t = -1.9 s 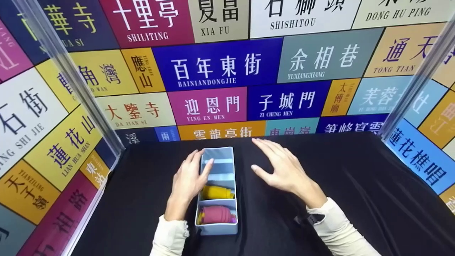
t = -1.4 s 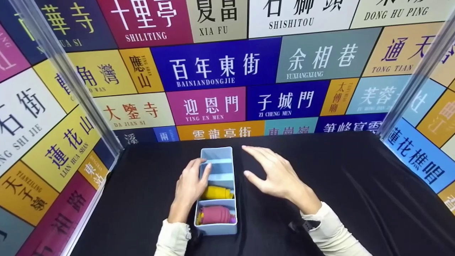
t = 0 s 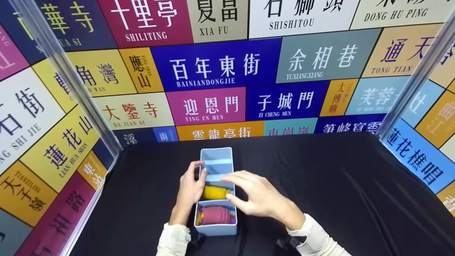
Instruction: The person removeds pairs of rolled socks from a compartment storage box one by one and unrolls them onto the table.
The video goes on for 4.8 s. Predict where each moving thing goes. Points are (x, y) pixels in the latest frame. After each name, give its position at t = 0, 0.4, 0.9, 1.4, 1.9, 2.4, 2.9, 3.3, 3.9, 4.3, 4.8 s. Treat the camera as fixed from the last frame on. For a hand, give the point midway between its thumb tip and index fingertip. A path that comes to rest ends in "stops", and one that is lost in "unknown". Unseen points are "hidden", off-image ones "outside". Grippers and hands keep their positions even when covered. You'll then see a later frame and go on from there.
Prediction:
pair of pink socks with purple cuffs and yellow toes: (215, 215) (215, 215) (215, 215) (215, 215) (214, 216) (214, 216) (214, 217) (214, 216) (214, 215) (214, 213) (219, 198)
right hand: (228, 185) (223, 197) (224, 205) (221, 213) (222, 215) (222, 215) (223, 216) (224, 216) (225, 215) (223, 211) (228, 196)

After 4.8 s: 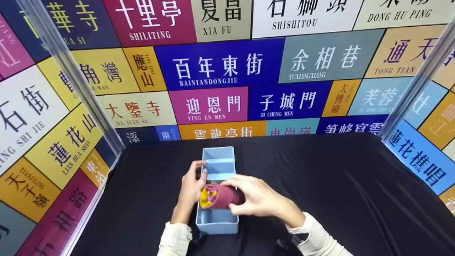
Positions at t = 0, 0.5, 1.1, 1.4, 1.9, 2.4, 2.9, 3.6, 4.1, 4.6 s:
pair of pink socks with purple cuffs and yellow toes: (220, 197) (235, 189) (258, 189) (265, 197) (264, 194) (265, 193) (271, 195) (271, 193) stops
left hand: (211, 163) (211, 163) (211, 163) (211, 163) (211, 161) (226, 165) (264, 195) (274, 210) stops
right hand: (230, 194) (244, 188) (266, 184) (272, 190) (270, 184) (268, 188) (271, 188) (275, 184) (274, 178) (275, 176)

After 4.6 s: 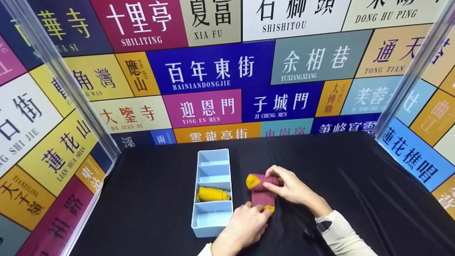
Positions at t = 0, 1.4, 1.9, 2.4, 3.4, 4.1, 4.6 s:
left hand: (270, 214) (277, 214) (278, 206) stops
right hand: (270, 177) (270, 173) (271, 171) (271, 168) (269, 161) (270, 158) (272, 157)

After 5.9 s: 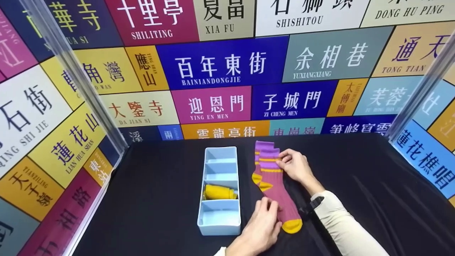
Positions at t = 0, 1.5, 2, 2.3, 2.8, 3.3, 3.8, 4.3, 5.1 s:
left hand: (283, 212) (287, 213) (288, 215) (284, 218) (287, 219) (284, 206) (266, 182) (235, 165) (220, 166)
right hand: (282, 156) (290, 167) (295, 181) (299, 180) (299, 181) (300, 172) (286, 170) (263, 171) (240, 182)

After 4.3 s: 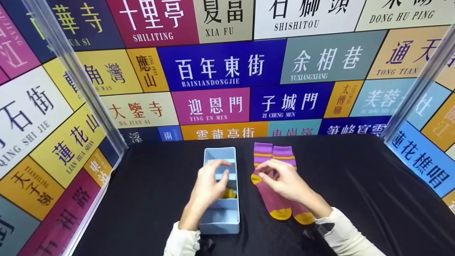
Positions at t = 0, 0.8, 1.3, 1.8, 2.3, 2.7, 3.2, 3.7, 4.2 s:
pair of mustard yellow socks: (227, 193) (227, 193) (227, 193) (227, 193) (216, 191) (215, 190) (217, 187) (218, 184) (221, 178)
left hand: (234, 165) (219, 166) (217, 167) (216, 168) stops
right hand: (262, 171) (239, 182) (228, 185) (222, 186) (224, 191) (225, 190) (225, 186) (227, 180) (232, 174)

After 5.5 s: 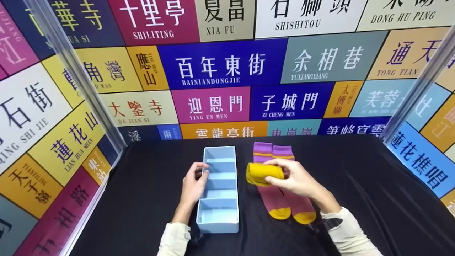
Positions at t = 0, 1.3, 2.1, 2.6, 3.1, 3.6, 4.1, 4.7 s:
pair of mustard yellow socks: (264, 174) (312, 182) stops
left hand: (213, 166) (213, 166) (247, 167) (290, 174) (313, 190) (314, 197) (319, 204) (319, 209)
right hand: (270, 170) (318, 174) (315, 177) (316, 174) (315, 174) (318, 167) stops

